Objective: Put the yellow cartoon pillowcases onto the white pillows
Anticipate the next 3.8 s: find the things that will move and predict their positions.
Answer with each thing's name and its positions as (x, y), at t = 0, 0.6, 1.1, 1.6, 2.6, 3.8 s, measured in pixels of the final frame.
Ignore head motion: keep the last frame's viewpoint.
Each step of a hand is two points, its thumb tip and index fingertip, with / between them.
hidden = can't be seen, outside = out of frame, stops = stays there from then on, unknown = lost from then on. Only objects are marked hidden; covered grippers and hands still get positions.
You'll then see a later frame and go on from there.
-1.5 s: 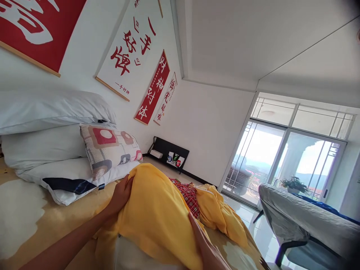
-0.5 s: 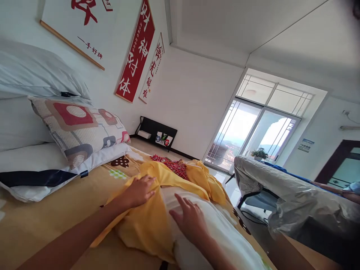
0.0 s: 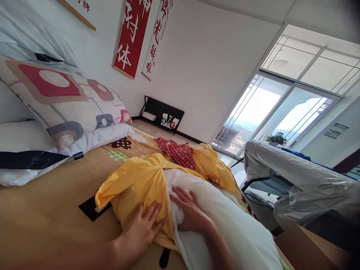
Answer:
yellow pillowcase: (141, 191) (144, 190) (138, 209) (139, 211) (136, 214) (131, 221)
white pillow: (219, 221) (242, 246) (230, 250) (226, 256) (223, 264) (217, 249)
left hand: (155, 231)/(165, 219) (163, 227)/(159, 229) outside (112, 200)/(101, 215) (113, 179)/(114, 172) (82, 219)/(87, 215)
right hand: (182, 228)/(170, 197) (173, 199)/(169, 190) (166, 198)/(163, 188) (170, 244)/(173, 235) (179, 261)/outside outside/(175, 265)

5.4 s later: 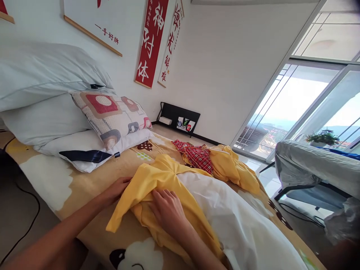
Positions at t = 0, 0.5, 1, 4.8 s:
yellow pillowcase: (160, 197) (168, 203) (170, 203) (202, 181)
white pillow: (239, 221) (239, 221) (239, 221) (271, 225)
left hand: (139, 187)/(142, 186) (153, 177)/(158, 177) (150, 193)/(150, 193) (184, 129)/(184, 125)
right hand: (152, 203)/(152, 199) (160, 186)/(167, 190) (165, 176)/(168, 180) (244, 220)/(241, 218)

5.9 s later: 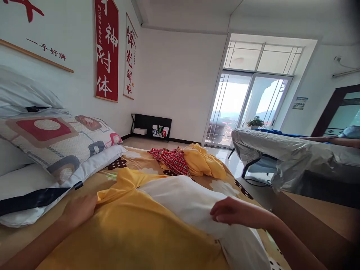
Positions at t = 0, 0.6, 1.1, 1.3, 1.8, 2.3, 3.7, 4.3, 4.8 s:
yellow pillowcase: (132, 225) (129, 216) (119, 206) (123, 206) (128, 209) (143, 212) (152, 198) (150, 199) (144, 207)
white pillow: (202, 214) (204, 217) (208, 220) (215, 230) (232, 226) (235, 220) (197, 232) (175, 235) hidden
left hand: (98, 201)/(98, 204) (145, 189)/(147, 184) (175, 190)/(174, 191) (175, 221)/(171, 220) (203, 254)/(187, 251) (117, 158)/(123, 159) unknown
right hand: (216, 216)/(212, 219) (170, 214)/(167, 199) (158, 246)/(151, 228) (168, 258)/(159, 237) (167, 171)/(169, 175) (192, 167)/(191, 174) (193, 176)/(200, 185) (188, 183)/(184, 181) (191, 204)/(187, 192)

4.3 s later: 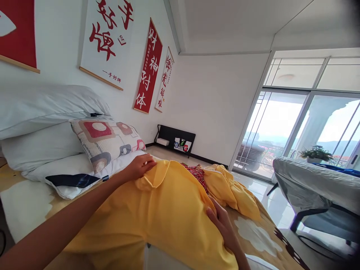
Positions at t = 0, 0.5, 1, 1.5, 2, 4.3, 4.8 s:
yellow pillowcase: (160, 210) (153, 216) (157, 219) (158, 220) (163, 215) (135, 221) (148, 218)
white pillow: (180, 262) hidden hidden hidden outside hidden hidden
left hand: (156, 162)/(151, 168) (159, 153)/(155, 155) (150, 172)/(144, 173) (150, 179)/(152, 181) (140, 185)/(144, 179) (145, 155)/(136, 165) unknown
right hand: (203, 207)/(199, 203) (203, 233)/(201, 218) (221, 217)/(224, 235) (213, 204)/(211, 186) (199, 171)/(200, 184) (178, 195)/(171, 189) (190, 186)/(189, 194)

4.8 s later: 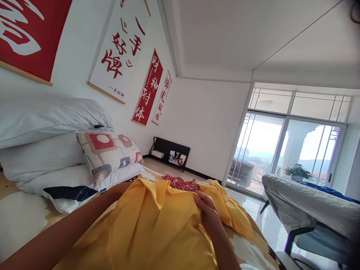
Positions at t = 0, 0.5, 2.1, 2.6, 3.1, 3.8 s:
yellow pillowcase: (155, 229) (157, 229) (153, 229) (142, 235) (143, 236) (152, 236)
white pillow: hidden hidden (251, 264) outside (247, 267) outside
right hand: (193, 198)/(191, 206) (195, 209)/(194, 207) (190, 213)/(190, 210) (162, 215)/(165, 221) (166, 242)/(178, 249) (175, 198)/(178, 209)

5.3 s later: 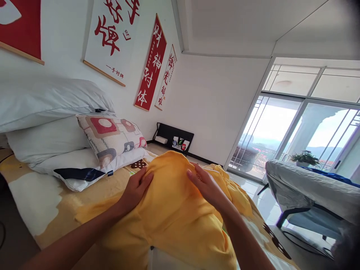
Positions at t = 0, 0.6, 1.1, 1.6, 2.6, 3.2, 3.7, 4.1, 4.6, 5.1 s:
yellow pillowcase: (169, 210) (163, 212) (154, 211) (158, 213) (141, 199) (142, 215) (146, 221) (142, 213) (144, 207) (150, 202)
white pillow: (174, 262) (165, 257) (253, 252) outside (200, 225) (207, 235) (207, 227) (203, 225) (207, 230) (212, 230)
left hand: (153, 173)/(148, 182) (151, 180)/(145, 188) (148, 179)/(151, 169) (152, 169)/(155, 170) (150, 159)/(149, 153) (156, 204)/(161, 198) (162, 203)/(168, 199) (189, 252)/(186, 241) (191, 255)/(190, 251) (211, 220)/(209, 216)
right hand: (188, 171)/(184, 166) (170, 178)/(174, 175) (173, 177)/(166, 176) (203, 233)/(203, 232) (203, 204)/(201, 197) (201, 250)/(199, 222) outside/(251, 248) (216, 222)/(207, 209) (191, 227)/(185, 210) (180, 251)/(173, 241)

